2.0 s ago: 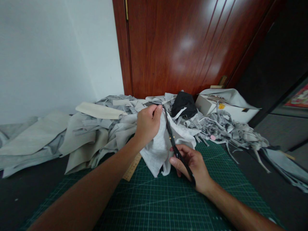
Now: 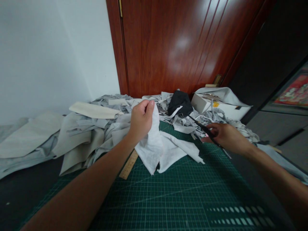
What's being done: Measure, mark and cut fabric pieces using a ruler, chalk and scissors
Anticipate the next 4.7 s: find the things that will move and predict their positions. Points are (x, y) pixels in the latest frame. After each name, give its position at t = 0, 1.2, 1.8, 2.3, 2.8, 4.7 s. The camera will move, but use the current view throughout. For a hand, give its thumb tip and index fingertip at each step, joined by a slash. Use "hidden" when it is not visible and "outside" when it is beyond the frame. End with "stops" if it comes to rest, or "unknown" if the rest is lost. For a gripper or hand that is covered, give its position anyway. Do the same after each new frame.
black tailor scissors: (208, 132) (230, 146) stops
light grey rectangular fabric piece: (152, 144) (154, 129) (160, 136) (171, 160) (171, 165) (171, 171)
light grey pointed fabric offcut: (182, 149) (178, 143) (164, 122) stops
left hand: (153, 100)/(151, 114) (162, 50)/(157, 72) (147, 69)/(149, 83) (157, 133)/(160, 131) (153, 170)/(153, 173) unknown
right hand: (202, 138)/(204, 131) (184, 152)/(185, 148) (177, 148)/(176, 136) (185, 142)/(182, 133) (185, 177)/(192, 176) (168, 156)/(170, 142)

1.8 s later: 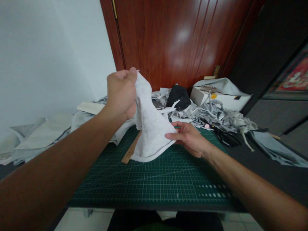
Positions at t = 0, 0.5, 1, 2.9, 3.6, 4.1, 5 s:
light grey rectangular fabric piece: (152, 125) (166, 148) (166, 152) (165, 156) (163, 161) (160, 158) (166, 152)
left hand: (136, 67)/(138, 80) (153, 125)/(155, 123) (151, 157)/(150, 159) unknown
right hand: (166, 135)/(169, 126) (180, 132)/(177, 124) (177, 161)/(184, 161) (162, 144)/(165, 133) (174, 170)/(173, 138) (172, 165)/(177, 137) (169, 166)/(162, 152)

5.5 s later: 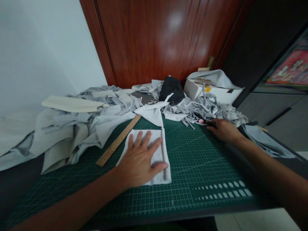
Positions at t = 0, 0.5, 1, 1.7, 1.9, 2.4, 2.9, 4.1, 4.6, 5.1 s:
black tailor scissors: (214, 125) (223, 124) (156, 150) (149, 158) (143, 162) (143, 162) (139, 161) (142, 153) stops
light grey rectangular fabric piece: (150, 157) (153, 156) (148, 157) (140, 163) (134, 165) (137, 163) (151, 159) (151, 159) (151, 155) (153, 151)
left hand: (165, 164)/(160, 140) (177, 164)/(165, 136) (164, 164)/(163, 136) (149, 167)/(152, 141) (137, 151)/(144, 140) (147, 160)/(143, 138) (137, 160)/(142, 138) (174, 168)/(172, 150) (183, 188)/(183, 154) (178, 174)/(179, 156)
right hand: (208, 126)/(210, 125) (210, 115)/(209, 122) (153, 131)/(153, 136) (149, 143)/(148, 141) (142, 150)/(144, 138) (144, 160)/(145, 144) (158, 169)/(162, 145) (176, 172)/(170, 146) (165, 160)/(154, 140) (170, 143)/(165, 132)

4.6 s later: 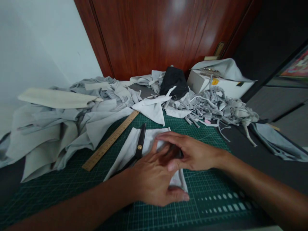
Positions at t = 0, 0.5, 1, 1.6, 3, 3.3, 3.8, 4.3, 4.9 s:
light grey rectangular fabric piece: (152, 160) (153, 154) (153, 157) (154, 157) (158, 166) (155, 176) (154, 173) (156, 174) (150, 166)
left hand: (189, 200)/(188, 158) (182, 182)/(183, 160) (191, 192)/(192, 175) (180, 183)/(196, 164) (193, 193)/(186, 136) (184, 177)/(185, 137) (177, 184)/(181, 136) (185, 190)/(182, 132) unknown
right hand: (168, 169)/(155, 142) (173, 144)/(167, 131) (175, 133)/(177, 135) (180, 136)/(172, 139) (192, 191)/(174, 131) (164, 220)/(164, 136) (168, 197)/(171, 133) (183, 196)/(184, 124) (166, 161)/(164, 127)

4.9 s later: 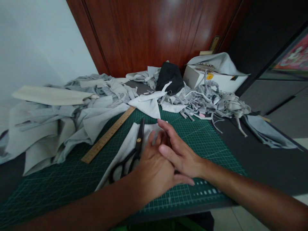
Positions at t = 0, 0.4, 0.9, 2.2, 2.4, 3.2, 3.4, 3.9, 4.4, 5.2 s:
light grey rectangular fabric piece: (144, 157) (146, 162) (148, 157) (156, 155) stops
wooden ruler: (109, 134) (109, 134) (109, 134) (104, 122) (118, 131) (166, 150) (165, 157) (163, 165) (171, 163) (176, 162)
right hand: (158, 150)/(157, 121) (140, 155)/(145, 126) (157, 156)/(158, 131) (193, 195)/(166, 130) (193, 194)/(166, 130) (193, 195)/(165, 133) (193, 194)/(164, 132) (191, 193)/(167, 128) (190, 190)/(170, 125) (189, 188)/(168, 127)

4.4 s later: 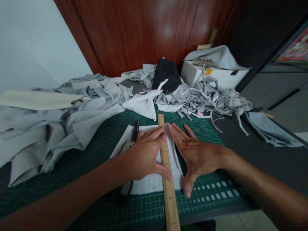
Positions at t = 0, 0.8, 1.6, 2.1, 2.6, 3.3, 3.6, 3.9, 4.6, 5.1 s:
wooden ruler: (167, 168) (171, 168) (173, 168) (172, 164) stops
pink tailor's chalk: (200, 114) (200, 114) (200, 114) (200, 114) (200, 114) (200, 114) (201, 112) (202, 112) (164, 119) (167, 125)
left hand: (175, 176)/(171, 136) (179, 180)/(172, 132) (183, 180)/(171, 132) (183, 185)/(170, 131) (183, 187)/(171, 131) (181, 187)/(172, 134) (181, 181)/(171, 134) (181, 180)/(170, 134) (182, 185)/(175, 139) (183, 182)/(172, 135)
right hand: (186, 198)/(166, 126) (185, 196)/(164, 128) (184, 197)/(165, 128) (184, 199)/(167, 128) (184, 197)/(167, 128) (185, 144)/(177, 118) (200, 111)/(200, 113) (199, 114)/(201, 114) (159, 121)/(162, 119) (166, 124)/(169, 121)

